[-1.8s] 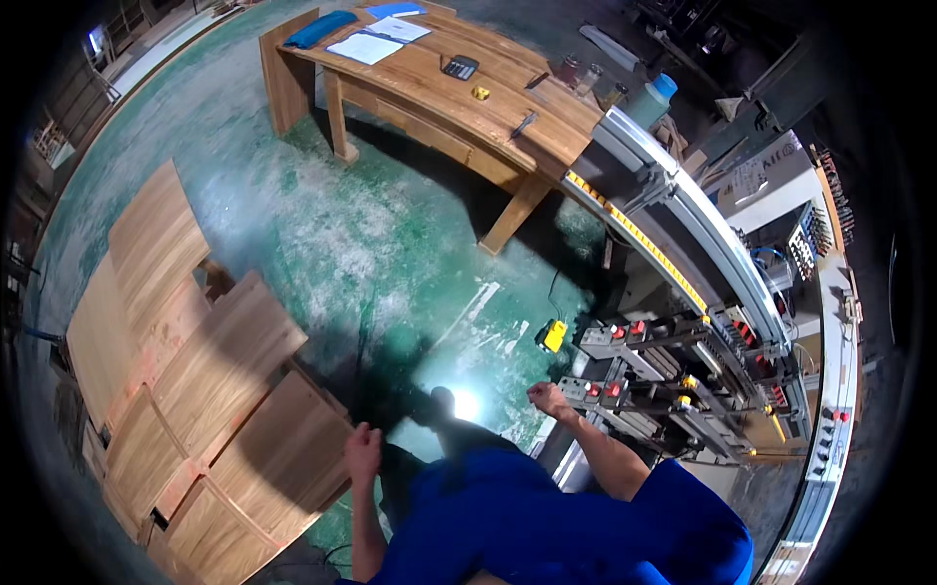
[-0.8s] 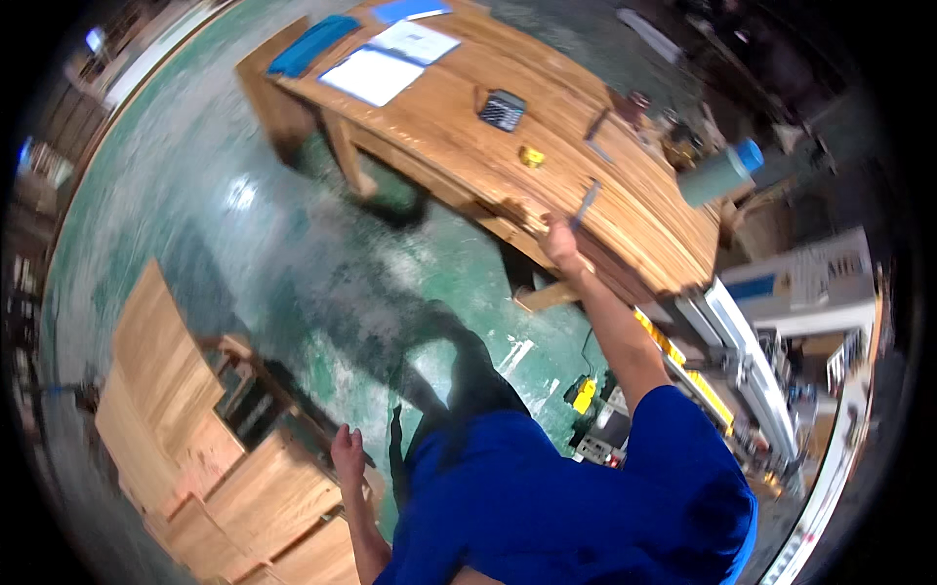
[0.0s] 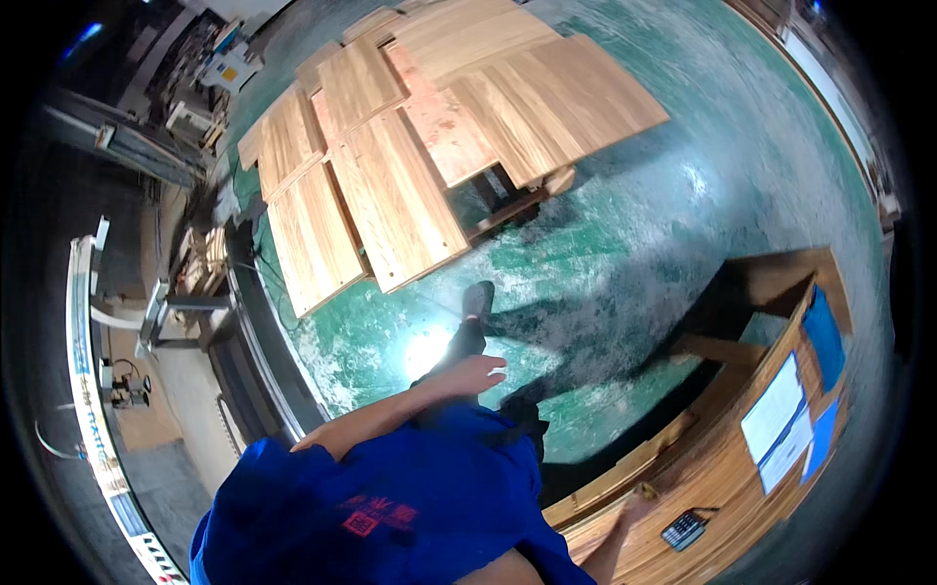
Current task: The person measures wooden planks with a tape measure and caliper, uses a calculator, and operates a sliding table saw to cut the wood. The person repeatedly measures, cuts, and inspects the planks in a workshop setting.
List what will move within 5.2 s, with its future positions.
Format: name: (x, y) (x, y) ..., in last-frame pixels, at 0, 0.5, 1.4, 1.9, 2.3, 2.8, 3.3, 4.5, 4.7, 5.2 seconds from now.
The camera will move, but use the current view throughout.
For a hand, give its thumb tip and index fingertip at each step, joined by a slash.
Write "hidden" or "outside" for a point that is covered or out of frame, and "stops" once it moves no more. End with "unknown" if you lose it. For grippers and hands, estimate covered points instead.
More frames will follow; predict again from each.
yellow tape measure: (644, 491) (325, 133) (400, 67) (396, 63) (394, 63) (391, 62) (387, 68) (398, 67) stops
left hand: (503, 376)/(501, 369) (440, 217)/(455, 228) (362, 160)/(358, 163) stops
right hand: (643, 483)/(658, 488) (433, 242)/(446, 214) (416, 79)/(420, 80) (412, 79)/(416, 81) (414, 82)/(416, 82) (413, 83)/(416, 84) (406, 87)/(409, 86) (429, 83)/(434, 82) stops

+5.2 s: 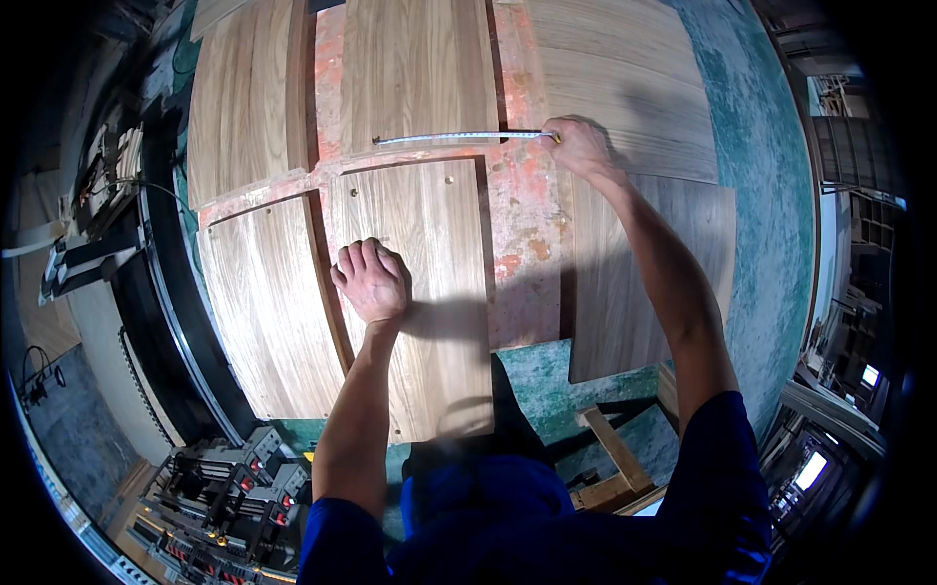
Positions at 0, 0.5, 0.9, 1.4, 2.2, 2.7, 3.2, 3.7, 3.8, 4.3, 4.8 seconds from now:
yellow tape measure: (553, 137) (553, 139) (552, 143) (660, 356) (568, 571) (535, 576) (509, 578) stops
left hand: (384, 253)/(373, 243) (386, 253)/(376, 243) (385, 253)/(374, 243) (377, 237)/(362, 230) (519, 443)/(528, 432) (579, 516)/(583, 513) (585, 541)/(588, 539) stops
right hand: (545, 140)/(546, 134) (546, 142)/(547, 135) (544, 145)/(546, 138) (637, 343)/(639, 341) (569, 555)/(565, 551) (510, 566)/(506, 569) (528, 573)/(532, 573) (544, 564)/(549, 565) stops

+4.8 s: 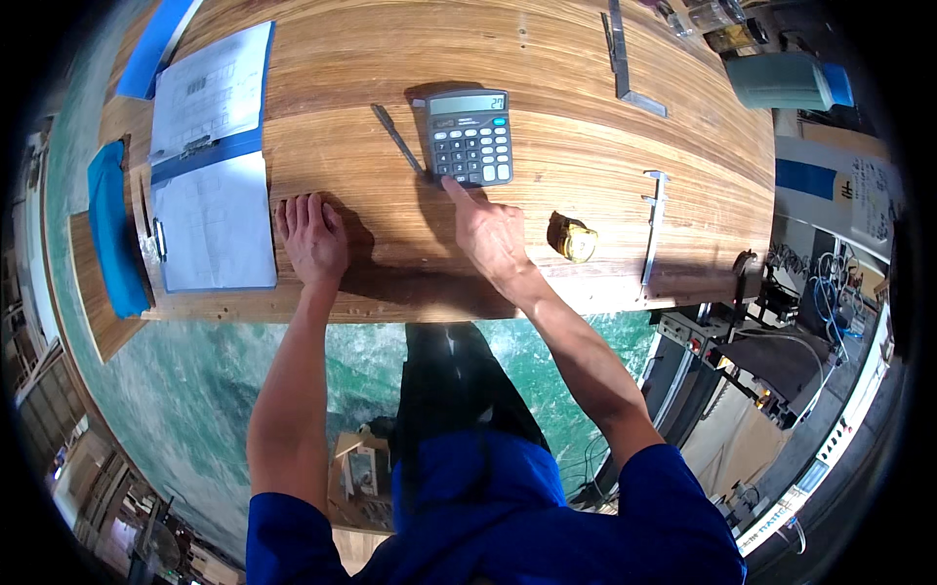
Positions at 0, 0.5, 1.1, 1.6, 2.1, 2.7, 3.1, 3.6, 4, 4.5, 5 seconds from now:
left hand: (326, 205)/(317, 198) (327, 205)/(317, 196) (326, 206)/(317, 199) (327, 206)/(317, 197) (327, 206)/(319, 198) (326, 207)/(318, 199) (327, 207)/(318, 200) (324, 208)/(316, 200) (325, 212)/(316, 199) (323, 224)/(316, 213) (489, 360)/(487, 355)
right hand: (470, 208)/(454, 184) (501, 186)/(492, 165) (468, 202)/(454, 179) (491, 185)/(480, 163) (469, 205)/(455, 185) (499, 181)/(490, 158) (499, 168)/(488, 146) (511, 193)/(499, 174) (510, 279)/(494, 256) (550, 434)/(557, 426) (560, 450)/(559, 445)

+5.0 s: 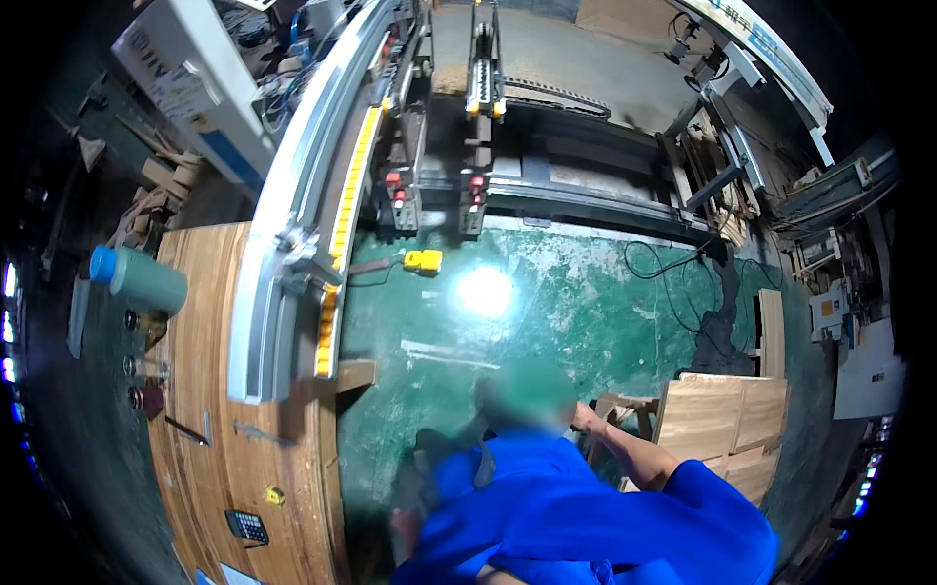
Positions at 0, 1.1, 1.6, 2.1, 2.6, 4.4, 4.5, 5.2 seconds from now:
left hand: (397, 507)/(398, 505) (464, 80)/(442, 81) (458, 85)/(438, 96) (439, 100)/(420, 112) (426, 137)/(421, 158) outside/(396, 13) stops
right hand: (561, 417)/(557, 415) (646, 276)/(638, 272) (637, 171)/(634, 171) (596, 118)/(592, 119) (560, 37)/(555, 35) outside stops

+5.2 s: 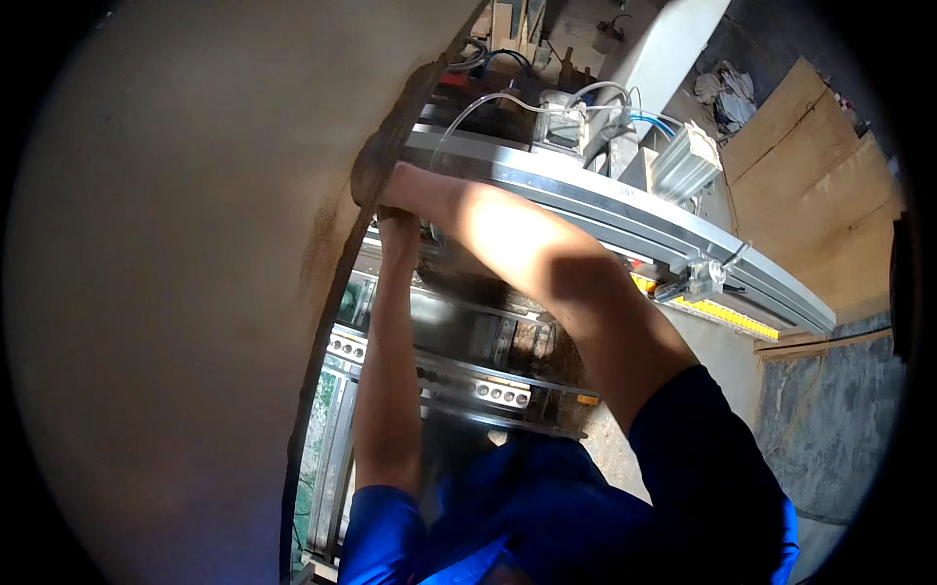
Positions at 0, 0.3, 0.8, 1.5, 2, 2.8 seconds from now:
left hand: (412, 189)/(406, 183) (408, 205)/(402, 190) (390, 171)/(365, 143) (392, 168)/(391, 137) (400, 166)/(398, 140) (397, 171)/(392, 146)
right hand: (351, 205)/(343, 199) (344, 213)/(338, 205) (459, 184)/(457, 152) (474, 192)/(472, 157) (478, 191)/(477, 162) (477, 188)/(478, 165)

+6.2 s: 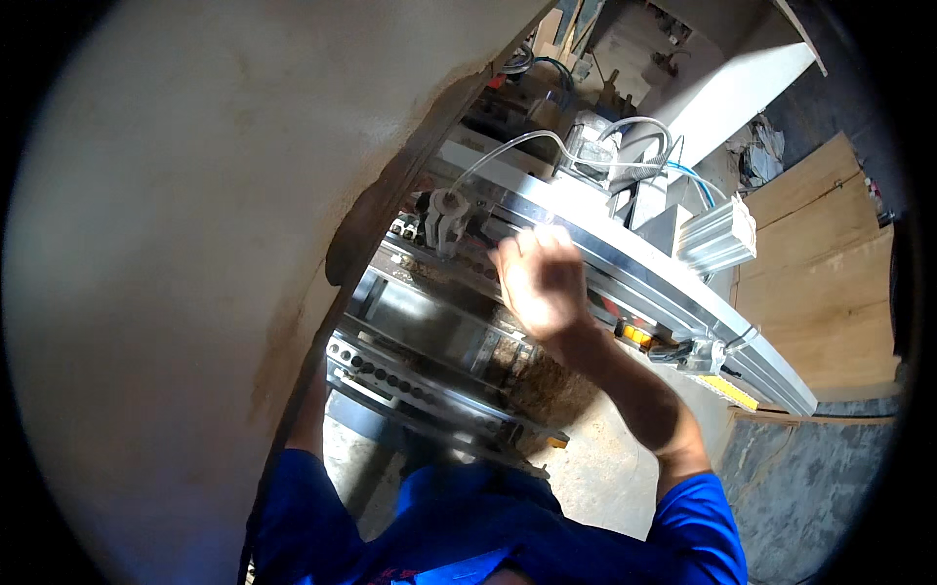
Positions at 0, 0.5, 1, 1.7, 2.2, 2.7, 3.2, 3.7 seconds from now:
right hand: (506, 262)/(510, 258) (500, 265)/(508, 266) (499, 266)/(500, 260) (506, 285)/(516, 281) (517, 457)/(516, 450) (404, 508)/(398, 500) (220, 440)/(218, 431) (142, 383)/(140, 375)

